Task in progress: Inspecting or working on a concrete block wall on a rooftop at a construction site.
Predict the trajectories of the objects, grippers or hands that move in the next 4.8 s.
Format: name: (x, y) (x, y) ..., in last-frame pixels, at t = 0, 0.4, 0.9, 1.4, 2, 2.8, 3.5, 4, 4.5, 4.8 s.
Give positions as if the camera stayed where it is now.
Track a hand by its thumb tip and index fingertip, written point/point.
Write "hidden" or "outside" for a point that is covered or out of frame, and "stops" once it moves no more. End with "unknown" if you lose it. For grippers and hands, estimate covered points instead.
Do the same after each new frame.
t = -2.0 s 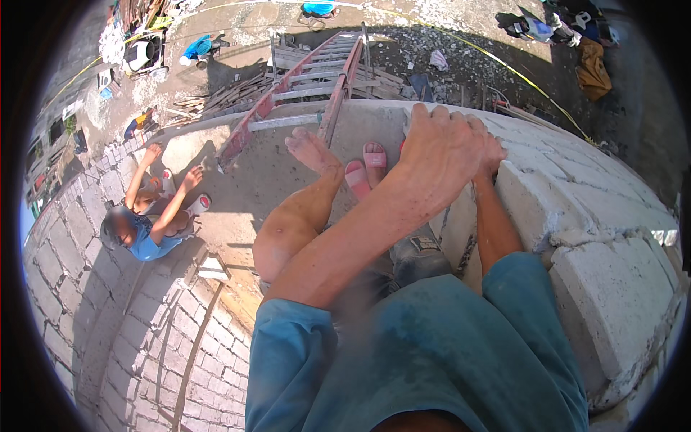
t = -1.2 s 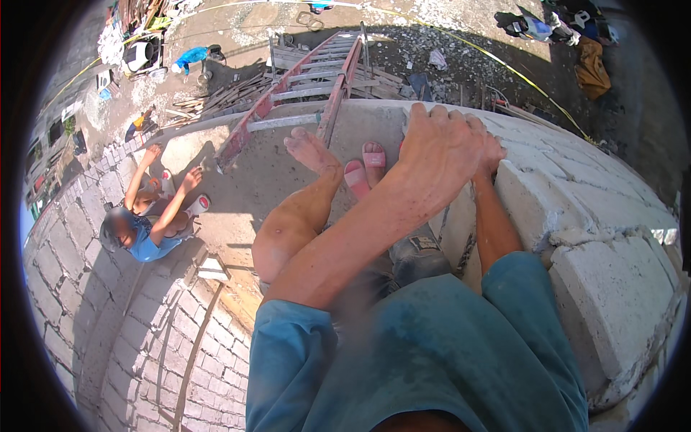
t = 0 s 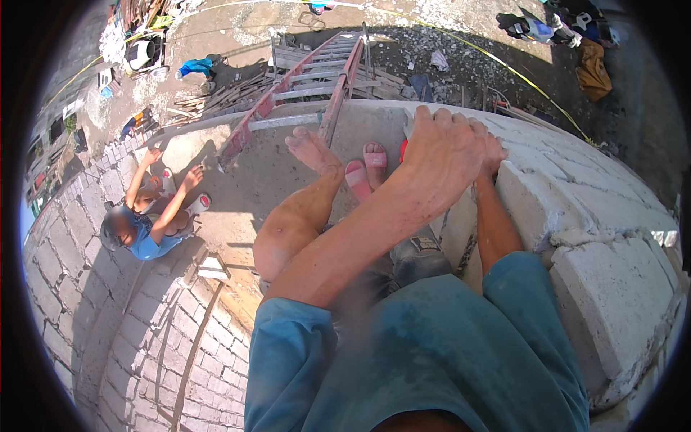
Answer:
left hand: (451, 157)/(464, 132) (463, 162)/(477, 140) (449, 155)/(466, 120) (455, 150)/(465, 120) (495, 143)/(477, 136) (484, 160)/(476, 152) (460, 184)/(468, 164) (455, 154)/(461, 135) (459, 147)/(463, 132) (453, 147)/(465, 123)
right hand: (472, 135)/(478, 133) (473, 136)/(480, 135) (471, 136)/(478, 134) (472, 132)/(479, 132) (418, 122)/(426, 113) (460, 129)/(468, 126) (465, 133)/(473, 132) (472, 135)/(477, 135) (473, 137)/(477, 135) (465, 141)/(478, 132)

